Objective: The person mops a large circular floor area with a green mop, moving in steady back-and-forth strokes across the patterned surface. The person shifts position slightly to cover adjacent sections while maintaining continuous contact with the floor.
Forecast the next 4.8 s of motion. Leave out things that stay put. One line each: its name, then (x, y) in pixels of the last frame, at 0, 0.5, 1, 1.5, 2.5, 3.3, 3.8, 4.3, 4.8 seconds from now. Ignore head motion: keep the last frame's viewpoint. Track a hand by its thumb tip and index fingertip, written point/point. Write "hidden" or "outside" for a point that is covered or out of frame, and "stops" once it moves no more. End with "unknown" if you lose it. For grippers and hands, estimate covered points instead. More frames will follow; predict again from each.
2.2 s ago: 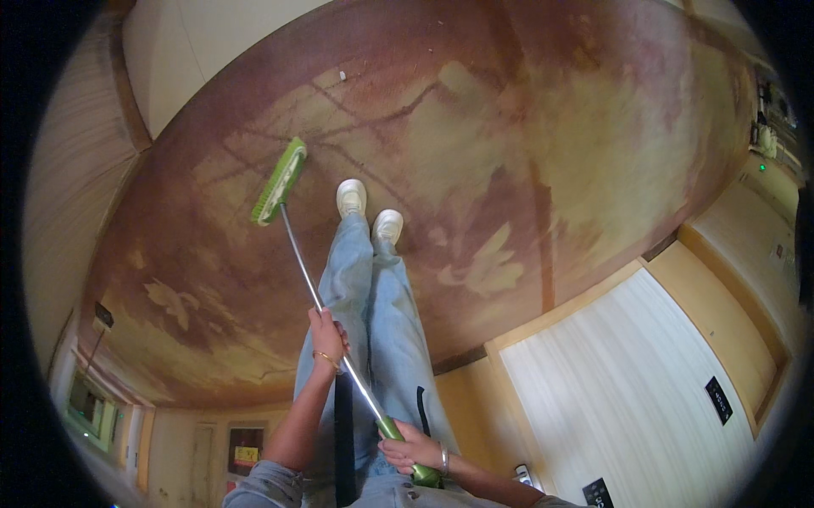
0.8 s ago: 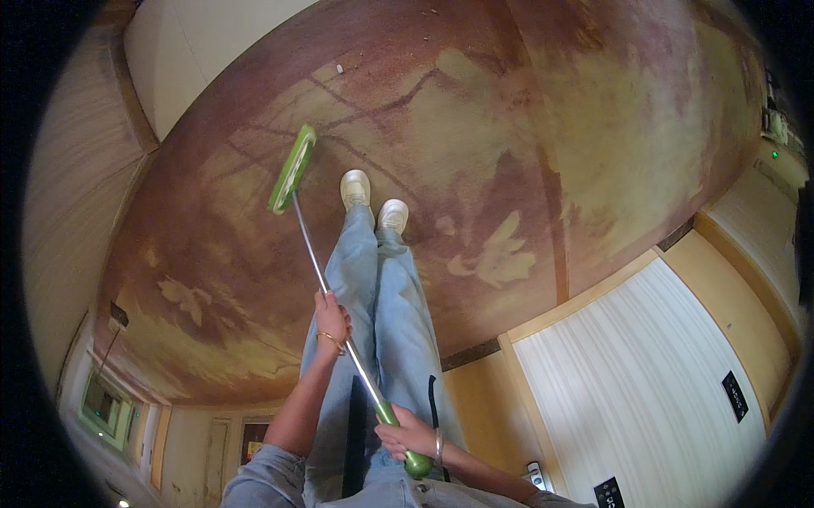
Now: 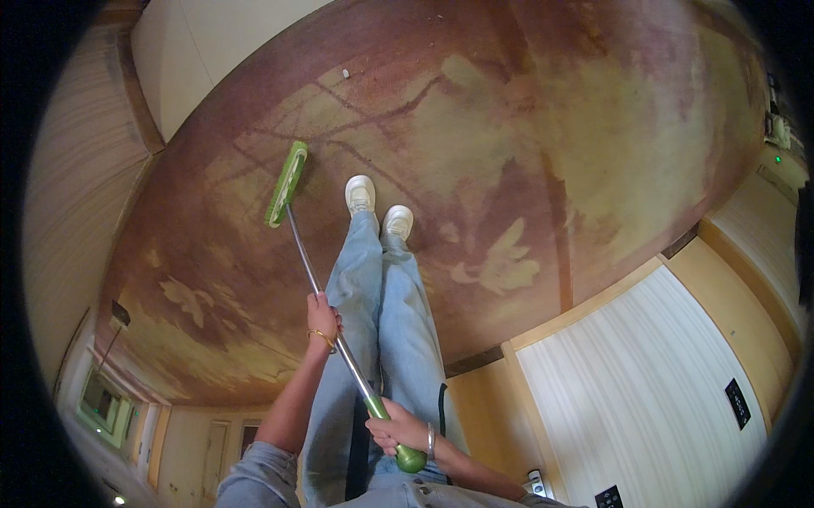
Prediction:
green broom with metal handle: (314, 284) (379, 229) (299, 204) (265, 209) (347, 143) (420, 115) (360, 72) (350, 65) (361, 95)
left hand: (323, 291)/(328, 296) (392, 252)/(396, 259) (312, 212)/(312, 218) (277, 221)/(282, 229) (354, 158)/(356, 166) (421, 129)/(425, 144) (362, 89)/(361, 99) (350, 85)/(350, 96) (360, 116)/(364, 127)
right hand: (366, 425)/(370, 414) (397, 426)/(406, 420) (310, 371)/(323, 368) (300, 388)/(309, 381) (337, 333)/(352, 327) (408, 317)/(424, 314) (369, 240)/(383, 235) (386, 239)/(398, 233) (408, 307)/(420, 299)

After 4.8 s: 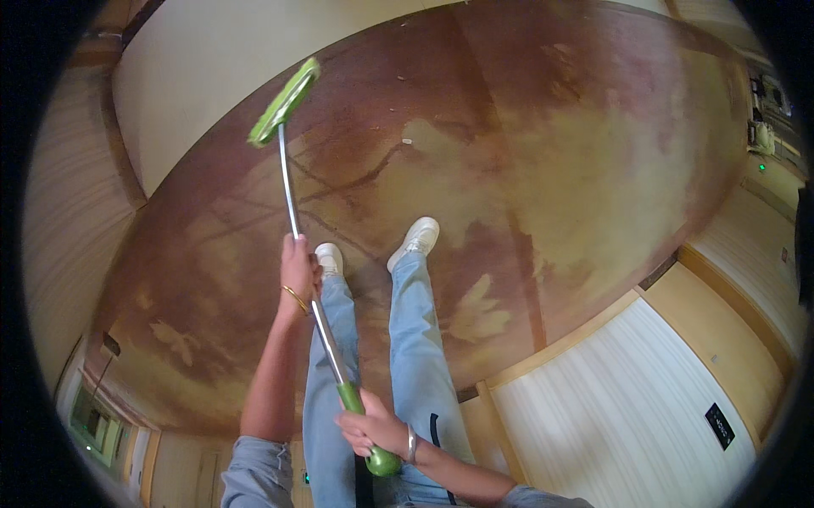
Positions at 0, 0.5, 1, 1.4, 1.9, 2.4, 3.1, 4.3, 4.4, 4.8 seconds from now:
green broom with metal handle: (295, 229) (316, 261) (360, 267) (329, 287) (349, 294) (415, 266) (416, 308) (370, 348) (395, 334) (333, 375)
left hand: (301, 235)/(306, 245) (326, 279)/(332, 286) (369, 276)/(373, 279) (338, 289)/(339, 294) (356, 304)/(360, 309) (422, 287)/(425, 286) (428, 320)/(430, 317) (382, 345)/(384, 343) (409, 329)/(412, 325) (339, 374)/(348, 379)
right hand: (340, 417)/(350, 409) (355, 451)/(365, 444) (374, 447)/(385, 439) (377, 441)/(384, 431) (424, 451)/(426, 439) (471, 447)/(477, 436) (474, 460)/(481, 449) (419, 457)/(425, 452) (428, 450)/(436, 446) (404, 470)/(400, 456)

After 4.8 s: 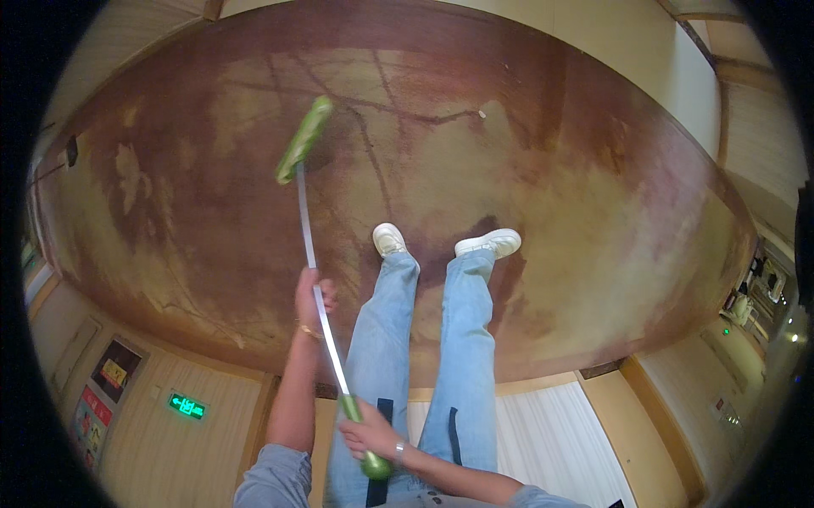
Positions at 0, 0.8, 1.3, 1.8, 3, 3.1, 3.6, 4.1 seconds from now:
green broom with metal handle: (310, 257) (283, 253) (347, 239) (374, 223) (276, 219) (272, 213) (296, 222) (430, 215)
left hand: (311, 266)/(317, 279) (291, 262)/(291, 264) (354, 253)/(354, 237) (381, 233)/(382, 223) (281, 229)/(270, 224) (281, 219)/(279, 212) (306, 233)/(299, 221) (440, 225)/(430, 209)
right hand: (339, 426)/(338, 406) (318, 423)/(327, 414) (342, 429)/(350, 422) (352, 401)/(363, 396) (317, 383)/(325, 372) (311, 372)/(318, 362) (318, 401)/(327, 392) (386, 391)/(398, 386)

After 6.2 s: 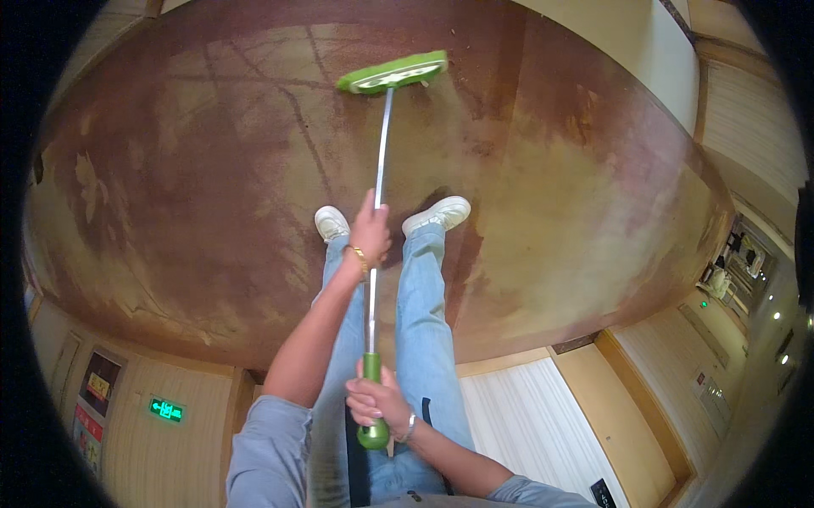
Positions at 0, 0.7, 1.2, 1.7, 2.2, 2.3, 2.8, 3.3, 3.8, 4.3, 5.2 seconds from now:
green broom with metal handle: (378, 203) (428, 226) (365, 253) (418, 238) (508, 217) (485, 215) (555, 207) (523, 192) (515, 206) (560, 207) (540, 238)
left hand: (386, 209)/(378, 192) (426, 232)/(413, 212) (366, 264)/(352, 251) (423, 258)/(407, 241) (506, 233)/(488, 216) (485, 240)/(466, 223) (544, 222)/(525, 206) (505, 206)/(495, 199) (502, 224)/(483, 213) (561, 232)/(538, 220) (540, 270)/(516, 259)
right hand: (351, 383)/(361, 376) (410, 410)/(420, 401) (408, 427)/(413, 415) (458, 433)/(462, 422) (521, 403)/(523, 394) (519, 411)/(520, 401) (575, 375)/(578, 366) (569, 363)/(566, 355) (575, 383)/(570, 372) (587, 398)/(586, 390) (590, 414)/(588, 407)

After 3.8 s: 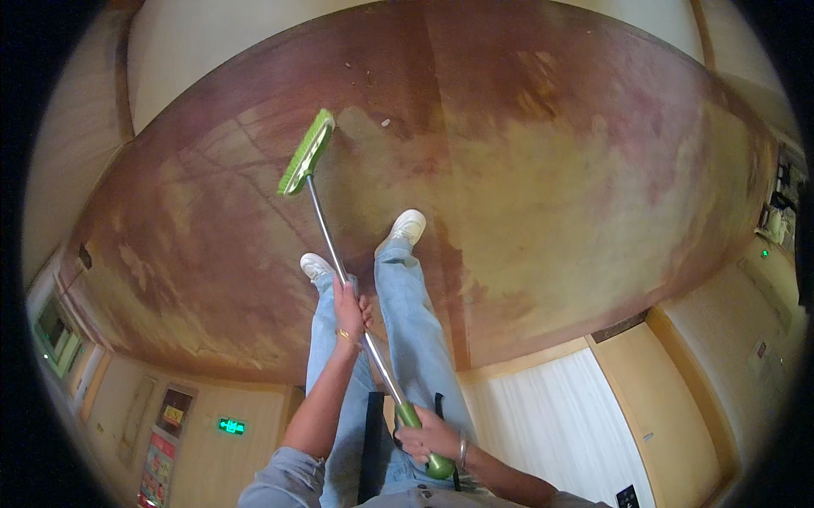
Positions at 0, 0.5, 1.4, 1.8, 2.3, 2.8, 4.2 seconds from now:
green broom with metal handle: (341, 272) (392, 258) (387, 290) (455, 243) (373, 282) (421, 257) (428, 242)
left hand: (354, 282)/(346, 270) (404, 282)/(393, 267) (404, 317)/(389, 304) (455, 251)/(444, 237) (386, 312)/(373, 299) (427, 284)/(416, 265) (435, 258)/(420, 241)
right hand: (399, 436)/(402, 424) (420, 452)/(426, 443) (440, 465)/(445, 458) (462, 414)/(471, 408) (423, 459)/(427, 450) (428, 444)/(435, 438) (429, 420)/(438, 413)

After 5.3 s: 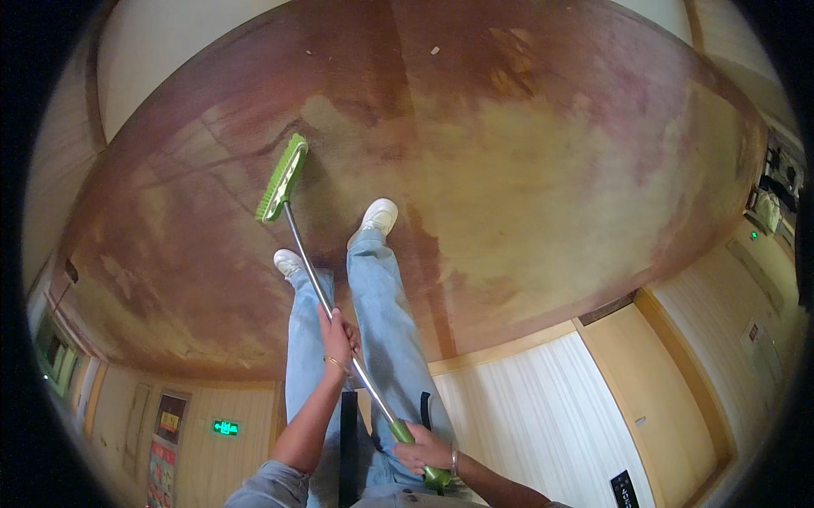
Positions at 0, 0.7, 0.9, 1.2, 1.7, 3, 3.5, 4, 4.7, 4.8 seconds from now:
green broom with metal handle: (322, 297) (333, 283) (350, 263) (376, 247) (387, 222) (392, 233) (371, 248) (341, 285) (296, 262) (261, 273)
left hand: (342, 308)/(329, 296) (353, 303)/(351, 299) (361, 275)/(361, 279) (390, 272)/(389, 273) (395, 238)/(393, 240) (399, 256)/(395, 256) (383, 258)/(379, 261) (360, 297)/(358, 302) (315, 279)/(313, 287) (280, 283)/(279, 292)
right hand: (394, 448)/(390, 437) (401, 456)/(408, 448) (401, 434)/(404, 423) (415, 437)/(417, 426) (404, 408)/(410, 400) (409, 428)/(416, 423) (410, 421)/(420, 417) (413, 452)/(416, 443) (359, 458)/(360, 448) (327, 448)/(330, 441)

